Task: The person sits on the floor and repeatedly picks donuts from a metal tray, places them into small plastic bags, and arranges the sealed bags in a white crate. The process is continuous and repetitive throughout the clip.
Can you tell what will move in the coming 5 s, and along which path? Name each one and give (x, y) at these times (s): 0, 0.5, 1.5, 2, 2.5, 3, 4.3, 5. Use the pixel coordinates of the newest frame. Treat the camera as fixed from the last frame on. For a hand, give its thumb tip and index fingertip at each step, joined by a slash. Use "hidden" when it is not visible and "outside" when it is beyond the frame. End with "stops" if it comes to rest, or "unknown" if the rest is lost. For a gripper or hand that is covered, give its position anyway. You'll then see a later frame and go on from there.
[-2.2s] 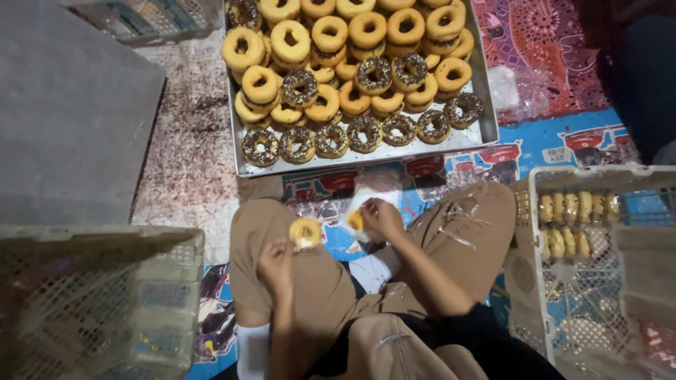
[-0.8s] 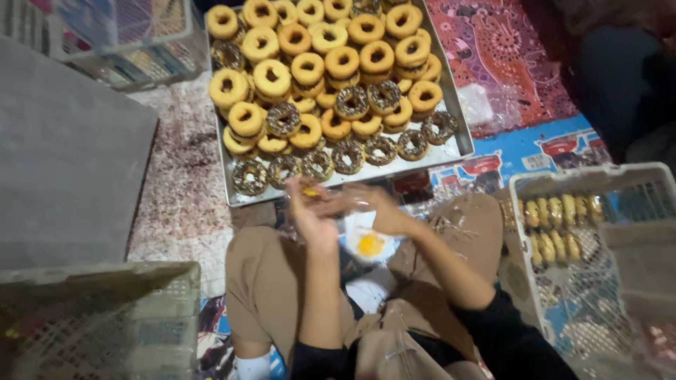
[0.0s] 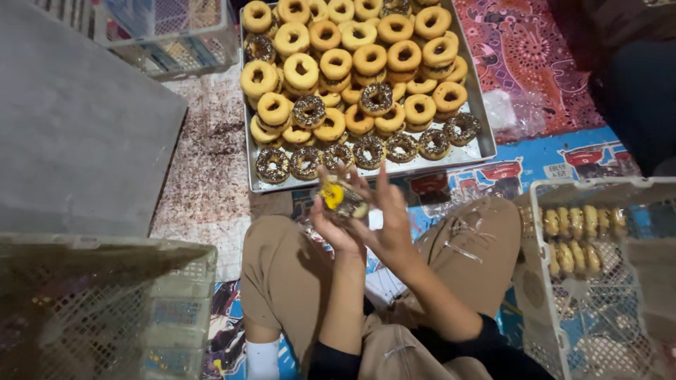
chocolate sprinkle donut: (345, 201) (375, 235) (385, 252) (321, 264) (309, 262) (325, 214) hidden hidden
chocolate sprinkle donut: (376, 98) (376, 98) (376, 98) (376, 98) (376, 98) (376, 98) (350, 198) (372, 238)
clear bag with yellow logo: (338, 197) (359, 228) (376, 249) (323, 259) (308, 264) (325, 216) hidden hidden
clear bag with yellow logo: hidden hidden hidden hidden hidden (370, 235) (282, 194) (359, 231)
left hand: (312, 194)/(315, 169) (345, 204)/(363, 194) (367, 261)/(366, 258) (308, 234)/(308, 232) (293, 271)/(292, 275) (313, 215)/(303, 207) (261, 198)/(274, 188) (342, 228)/(361, 213)
right hand: (351, 221)/(390, 166) (380, 251)/(357, 216) (371, 272)/(378, 261) (396, 238)/(389, 207) (329, 265)/(328, 273) (371, 228)/(372, 225) (344, 215)/(371, 147) (384, 249)/(369, 219)

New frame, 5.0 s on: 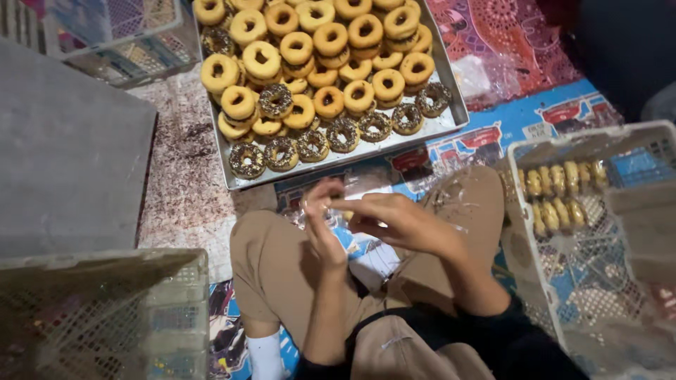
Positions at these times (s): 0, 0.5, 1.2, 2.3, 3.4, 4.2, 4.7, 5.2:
chocolate sprinkle donut: (352, 215) (378, 228) (331, 236) (318, 201) (591, 196) hidden hidden hidden
clear bag with yellow logo: (333, 209) (368, 231) (328, 236) (318, 203) (593, 195) hidden hidden hidden
clear bag with yellow logo: hidden hidden hidden hidden hidden hidden (356, 219) (366, 201)
left hand: (314, 207)/(333, 190) (365, 238)/(360, 232) (330, 252)/(323, 247) (309, 211)/(299, 215) (339, 197)/(347, 191) (287, 243)/(286, 234) (319, 226)/(318, 219) (381, 226)/(384, 211)
right hand: (360, 224)/(341, 196) (378, 248)/(377, 235) (348, 259)/(339, 247) (331, 209)/(334, 209) (585, 192)/(621, 190) (379, 190)/(377, 181) (362, 207)/(360, 194) (378, 231)/(364, 210)

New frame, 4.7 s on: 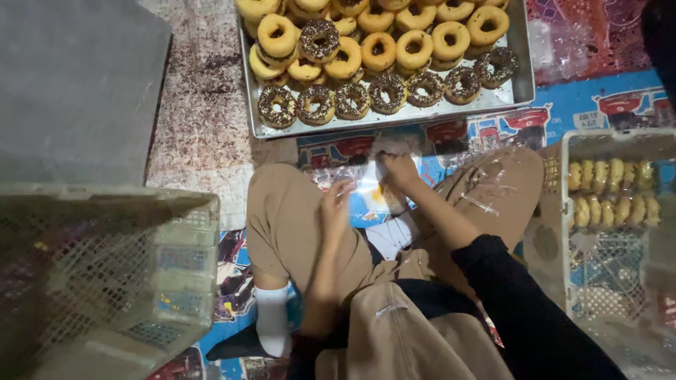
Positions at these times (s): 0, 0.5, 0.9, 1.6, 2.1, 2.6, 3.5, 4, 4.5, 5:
chocolate sprinkle donut: (319, 40) (319, 40) (319, 40) (339, 181) (399, 177) (455, 218) (329, 188) (347, 175) stops
clear bag with yellow logo: (378, 185) (402, 171) (243, 183) (329, 174) (394, 179) (425, 215) (329, 188) (347, 177) (346, 171) (346, 171)
clear bag with yellow logo: hidden hidden hidden hidden hidden hidden hidden (392, 188) (419, 166) (232, 192)
left hand: (344, 190)/(344, 182) (414, 201)/(419, 185) (205, 178)/(216, 169) (299, 170)/(304, 147) (342, 177)/(316, 160) (420, 235)/(419, 228) (315, 202)/(312, 202) (333, 179)/(327, 182) (427, 193)/(437, 181) (206, 192)/(218, 183)
right hand: (386, 174)/(386, 159) (408, 204)/(397, 180) (291, 118)/(305, 95) (352, 208)/(377, 148) (401, 197)/(408, 142) (430, 236)/(428, 219) (349, 187)/(347, 189) (395, 181)/(398, 173) (416, 188)/(409, 167) (290, 87)/(259, 75)

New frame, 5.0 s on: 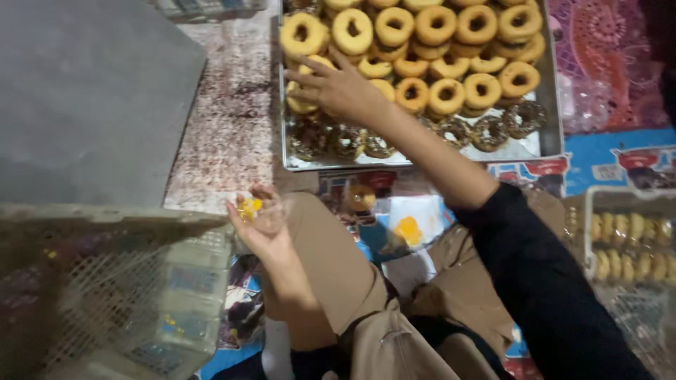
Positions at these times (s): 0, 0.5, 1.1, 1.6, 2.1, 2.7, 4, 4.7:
yellow donut with chocolate side: (315, 72) (358, 214) (416, 235) (450, 238) (378, 234) (350, 214) (362, 190) (362, 190)
chocolate sprinkle donut: hidden (312, 75) (312, 75) (312, 75) (312, 75) (312, 75) (300, 95) (351, 193)
clear bag with yellow logo: (254, 208) (296, 195) (394, 213) (450, 242) (381, 230) (350, 216) (362, 191) (362, 191)
clear bag with yellow logo: hidden hidden hidden hidden hidden (404, 223) (266, 208) (361, 195)
left hand: (229, 206)/(241, 199) (274, 197)/(288, 182) (399, 211)/(410, 193) (469, 266)/(471, 264) (369, 190)/(369, 188) (336, 222)/(329, 225) (240, 209)/(251, 192) (361, 190)/(359, 153)
right hand: (322, 111)/(294, 99) (358, 227)/(383, 178) (426, 261)/(406, 227) (468, 272)/(475, 263) (416, 232)/(403, 194) (405, 220)/(408, 204) (297, 114)/(316, 60) (400, 231)/(427, 173)

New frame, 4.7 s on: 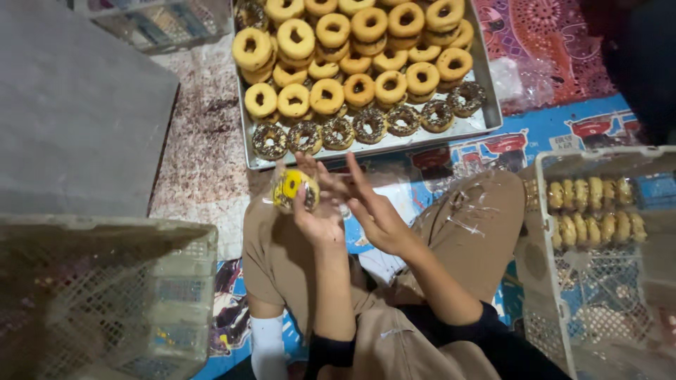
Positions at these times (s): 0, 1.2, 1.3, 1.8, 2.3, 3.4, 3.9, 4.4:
chocolate sprinkle donut: (297, 191) (333, 230) (325, 217) (329, 203) (338, 190) (548, 256) (559, 262) (559, 262)
clear bag with yellow logo: (296, 188) (331, 225) (324, 214) (329, 205) (338, 192) (548, 256) (559, 262) (559, 262)
left hand: (300, 185)/(297, 154) (307, 190)/(311, 187) (306, 185)/(304, 187) (315, 205)/(308, 206) (339, 190)/(331, 187) (429, 226)/(431, 201) (364, 227)/(361, 215) (364, 207)/(349, 196)
right hand: (334, 214)/(346, 159) (382, 209)/(369, 182) (341, 205)/(339, 187) (332, 215)/(338, 222) (341, 197)/(340, 198) (535, 247)/(566, 248) (410, 200)/(407, 184) (373, 211)/(370, 209)

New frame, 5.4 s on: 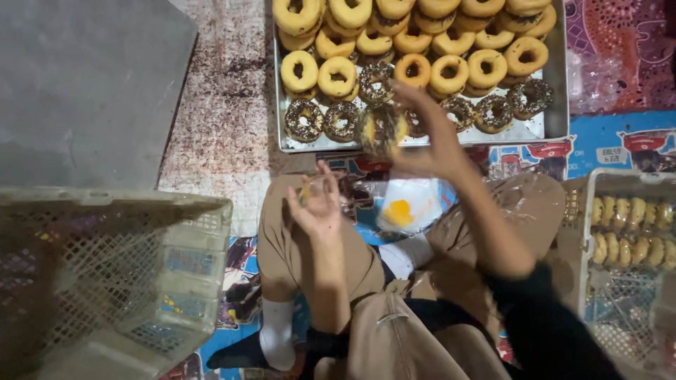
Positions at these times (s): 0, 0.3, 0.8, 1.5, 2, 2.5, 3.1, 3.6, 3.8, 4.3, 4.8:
golden donut with chocolate side: (381, 129) (379, 206) (420, 196) (476, 239) (373, 233) (344, 214) (362, 190) (371, 187) (371, 187) (371, 187) hidden
orange-brown donut with chocolate side: (412, 71) (412, 71) (412, 71) (412, 71) (412, 71) (412, 71) (412, 71) (412, 71) (412, 71) (420, 72) (370, 183)
clear bag with yellow logo: (315, 192) (376, 203) (425, 209) (493, 256) (379, 235) (348, 208) (362, 192) (370, 189) (370, 189) (370, 189) hidden
clear bag with yellow logo: hidden hidden hidden hidden hidden hidden (397, 204) (436, 184) (394, 194) (312, 179) (368, 178)
left hand: (290, 188)/(305, 175) (340, 189)/(354, 161) (372, 193)/(350, 177) (468, 255)/(466, 250) (354, 189)/(352, 187) (318, 180)/(315, 181) (342, 193)/(337, 194) (457, 214)/(459, 197) (369, 189)/(369, 161) (291, 187)/(308, 170) (355, 186)/(356, 160)
right hand: (387, 151)/(396, 87) (398, 231)/(422, 178) (420, 212)/(446, 166) (456, 265)/(468, 254) (393, 219)/(391, 177) (347, 171)/(347, 177) (399, 199)/(408, 183) (431, 212)/(427, 191) (394, 253)/(384, 200) (422, 93)/(411, 56) (400, 220)/(413, 163)

